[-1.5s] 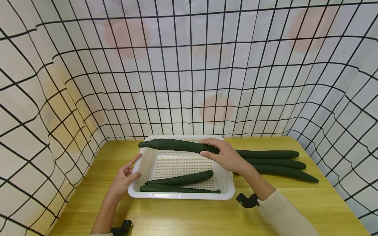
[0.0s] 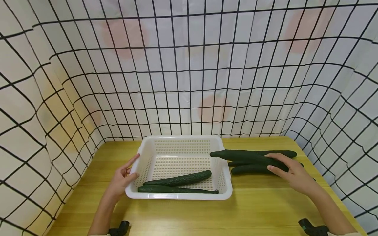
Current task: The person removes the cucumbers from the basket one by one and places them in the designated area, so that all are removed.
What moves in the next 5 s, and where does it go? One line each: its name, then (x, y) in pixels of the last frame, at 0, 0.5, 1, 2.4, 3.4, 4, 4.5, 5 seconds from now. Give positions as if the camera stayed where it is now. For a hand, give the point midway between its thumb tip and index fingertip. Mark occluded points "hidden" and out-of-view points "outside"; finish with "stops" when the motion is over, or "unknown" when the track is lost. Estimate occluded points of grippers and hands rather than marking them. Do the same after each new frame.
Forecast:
long dark green cucumber: (250, 158) (269, 163) (274, 176) (273, 179) stops
right hand: (269, 161) (287, 165) (290, 175) (275, 168) (221, 156) (196, 160) (186, 168) (188, 176)

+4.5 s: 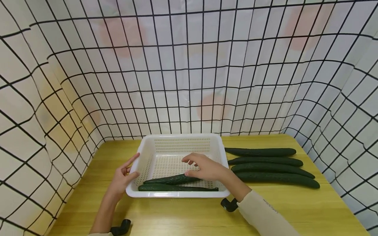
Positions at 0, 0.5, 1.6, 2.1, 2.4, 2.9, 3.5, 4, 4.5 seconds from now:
shorter dark green cucumber: (178, 179) (178, 179) (179, 178) (177, 174) (175, 173) (179, 161) (204, 161) (233, 157) (256, 163)
right hand: (186, 167) (189, 175) (191, 175) (188, 172) (188, 170) (196, 161) (220, 162) (247, 158) (269, 165)

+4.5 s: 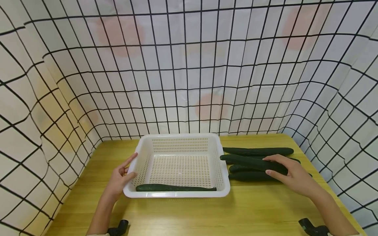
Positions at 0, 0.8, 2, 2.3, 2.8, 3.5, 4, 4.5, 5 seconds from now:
shorter dark green cucumber: (254, 163) (263, 177) (265, 182) (265, 182) (265, 184) (266, 184) (270, 185) stops
right hand: (266, 165) (275, 179) (273, 183) (273, 183) (272, 186) (271, 180) (250, 163) (223, 161) (198, 166)

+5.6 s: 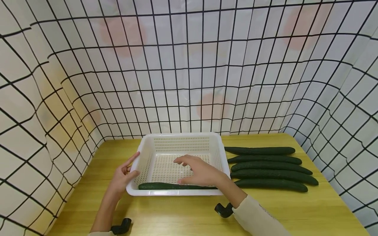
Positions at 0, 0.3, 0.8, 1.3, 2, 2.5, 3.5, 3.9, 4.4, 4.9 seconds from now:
thin-stemmed green cucumber: (177, 187) (177, 187) (177, 186) (178, 186) (178, 178) (182, 169) (213, 163) (233, 164) (261, 168) (279, 182)
right hand: (179, 171) (178, 177) (182, 186) (183, 187) (180, 179) (183, 170) (218, 163) (238, 164) (267, 168) (282, 181)

